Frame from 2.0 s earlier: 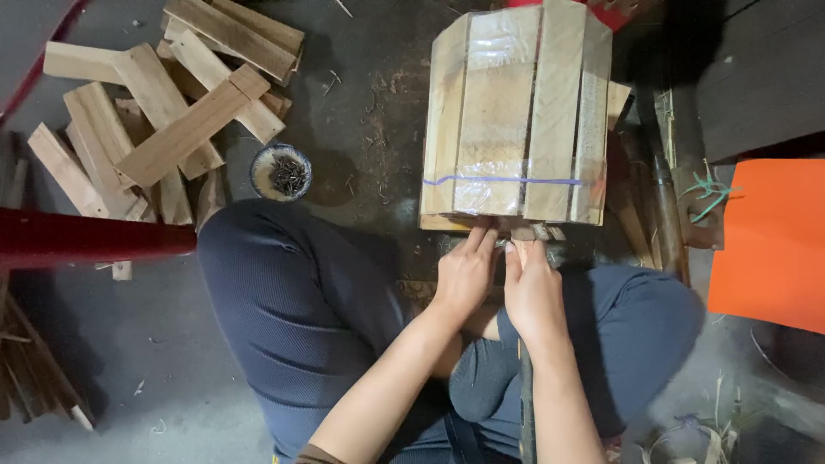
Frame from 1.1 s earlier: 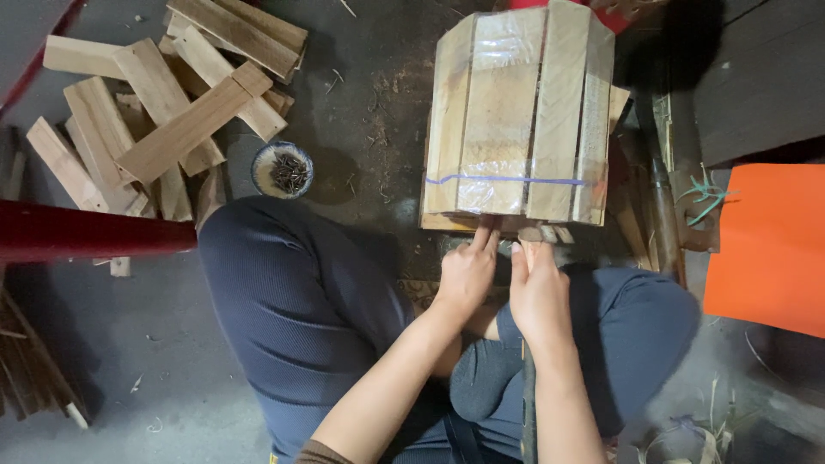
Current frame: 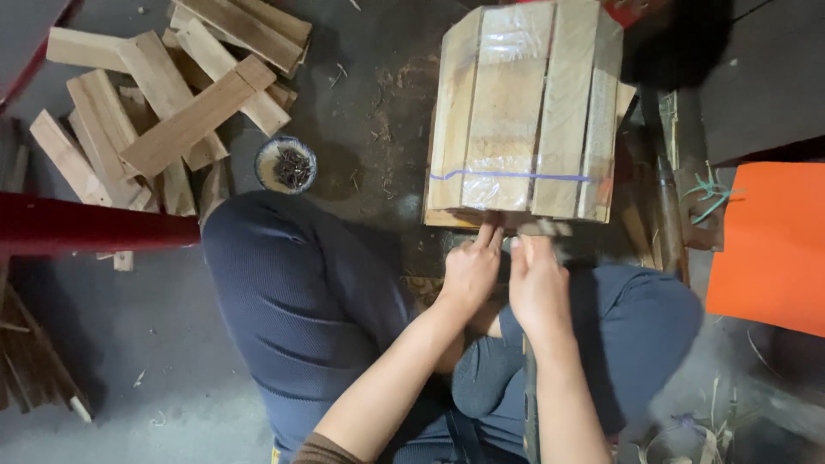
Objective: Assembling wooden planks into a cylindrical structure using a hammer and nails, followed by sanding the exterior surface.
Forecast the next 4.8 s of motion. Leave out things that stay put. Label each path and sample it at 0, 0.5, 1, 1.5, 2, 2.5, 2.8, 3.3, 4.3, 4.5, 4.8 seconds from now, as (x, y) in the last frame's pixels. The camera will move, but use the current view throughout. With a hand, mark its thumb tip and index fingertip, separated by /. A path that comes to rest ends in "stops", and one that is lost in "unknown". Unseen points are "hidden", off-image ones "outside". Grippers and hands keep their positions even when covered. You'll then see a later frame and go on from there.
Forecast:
claw hammer with dark handle: (527, 340) (528, 338) (523, 343) (523, 343) (526, 344) (527, 346) (528, 346) (525, 343) (524, 360) stops
right hand: (515, 237)/(521, 245) (518, 237)/(526, 247) (513, 239)/(520, 247) (510, 245)/(518, 250) (515, 237)/(523, 247) (511, 237)/(520, 247) (513, 238)/(522, 243) (510, 241)/(520, 244) (510, 283)/(510, 293) (509, 287)/(514, 290) (509, 285)/(520, 287)

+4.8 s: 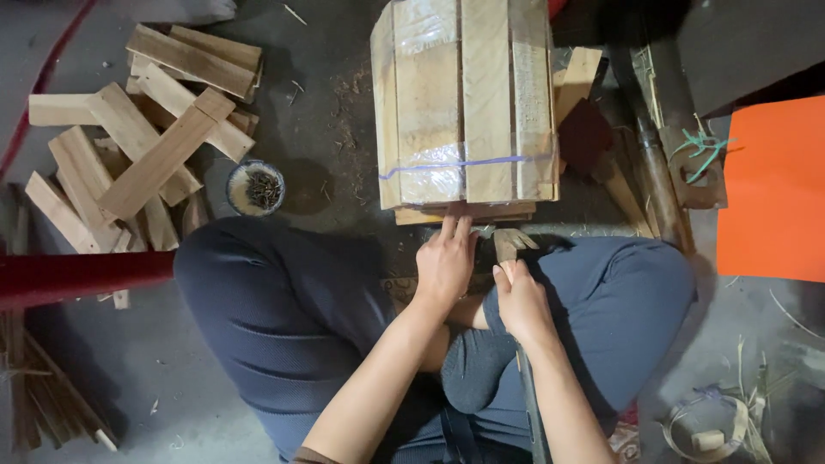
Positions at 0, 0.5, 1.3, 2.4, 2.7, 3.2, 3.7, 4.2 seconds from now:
claw hammer with dark handle: (521, 348) (522, 346) (525, 345) (512, 325) stops
right hand: (499, 269)/(514, 269) (500, 271)/(518, 269) (505, 269)/(522, 267) (483, 228)/(500, 236) stops

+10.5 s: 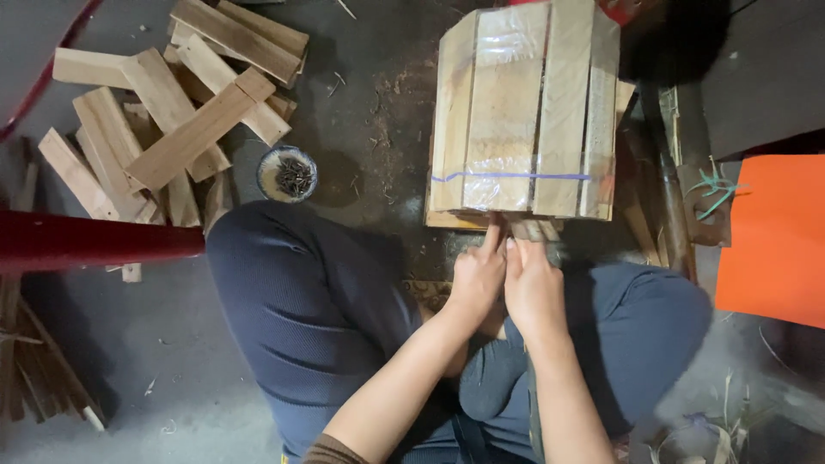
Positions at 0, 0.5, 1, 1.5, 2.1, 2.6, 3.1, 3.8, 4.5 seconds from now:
claw hammer with dark handle: (528, 343) (526, 338) (530, 337) (530, 340) (529, 335) (533, 337) (533, 341) (542, 361) (535, 362)
left hand: (494, 245)/(502, 223) (492, 244)/(502, 221) (488, 247)/(497, 220) (488, 248)/(497, 224) (488, 249)/(497, 223) (488, 247)/(497, 223) (487, 247)/(495, 224) (485, 250)/(496, 222) (478, 258)/(489, 215)
right hand: (510, 244)/(517, 253) (509, 238)/(517, 247) (515, 229)/(522, 241) (512, 229)/(518, 240) (514, 237)/(522, 244) (517, 230)/(526, 239) (518, 233)/(525, 241) (529, 290)/(530, 293) (519, 285)/(516, 299)

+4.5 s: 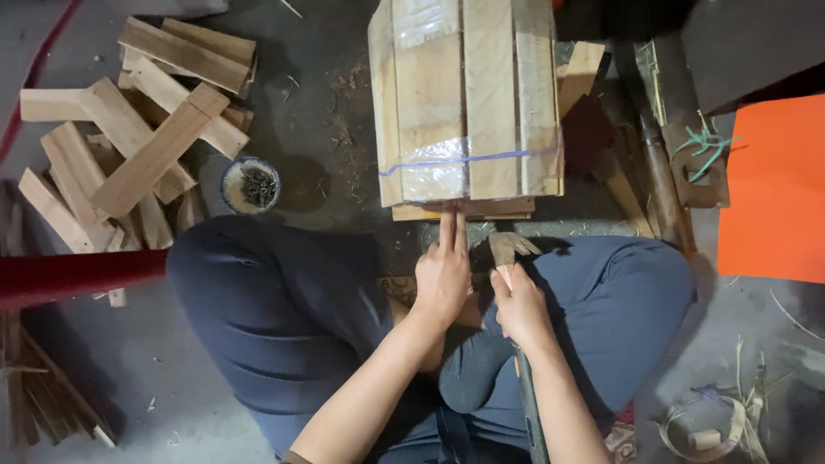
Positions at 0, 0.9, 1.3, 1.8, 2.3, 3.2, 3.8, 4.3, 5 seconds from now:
claw hammer with dark handle: (520, 351) (523, 351) (510, 335) (504, 326) stops
left hand: (451, 249)/(456, 205) (461, 238)/(464, 213) (463, 236)/(466, 206) (462, 235)/(467, 203) (463, 236)/(467, 204) (463, 234)/(468, 203) (463, 236)/(468, 204) (468, 230)/(465, 204) (464, 237)/(470, 205)
right hand: (498, 273)/(496, 288) (501, 277)/(505, 288) (487, 237)/(501, 243) (476, 219)/(496, 229) (479, 222)/(496, 234) (484, 224)/(495, 232) stops

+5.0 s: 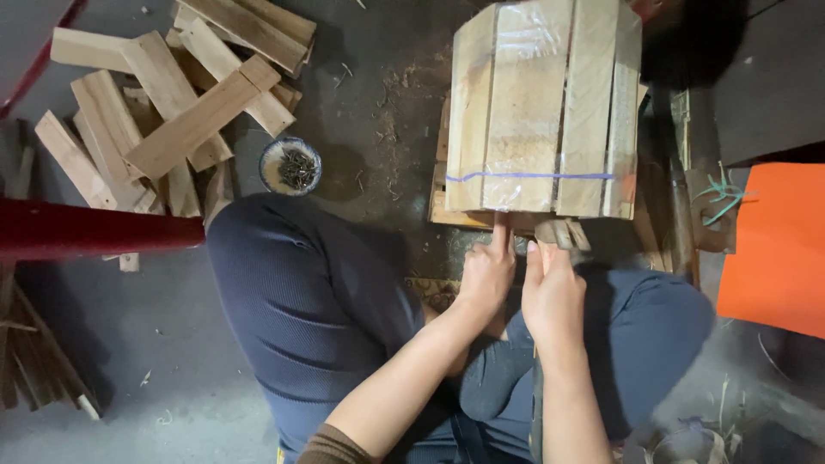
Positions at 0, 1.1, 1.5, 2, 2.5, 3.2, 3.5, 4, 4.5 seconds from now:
claw hammer with dark handle: (538, 345) (541, 351) (539, 346) (541, 348) (540, 349) (537, 347) (552, 368) (532, 364) (538, 370)
right hand: (531, 243)/(537, 253) (534, 238)/(541, 246) (533, 234)/(541, 246) (537, 236)/(544, 248) (533, 233)/(539, 245) (529, 239)/(537, 247) (544, 284)/(542, 302) (522, 295)/(517, 308) (521, 296)/(521, 315)

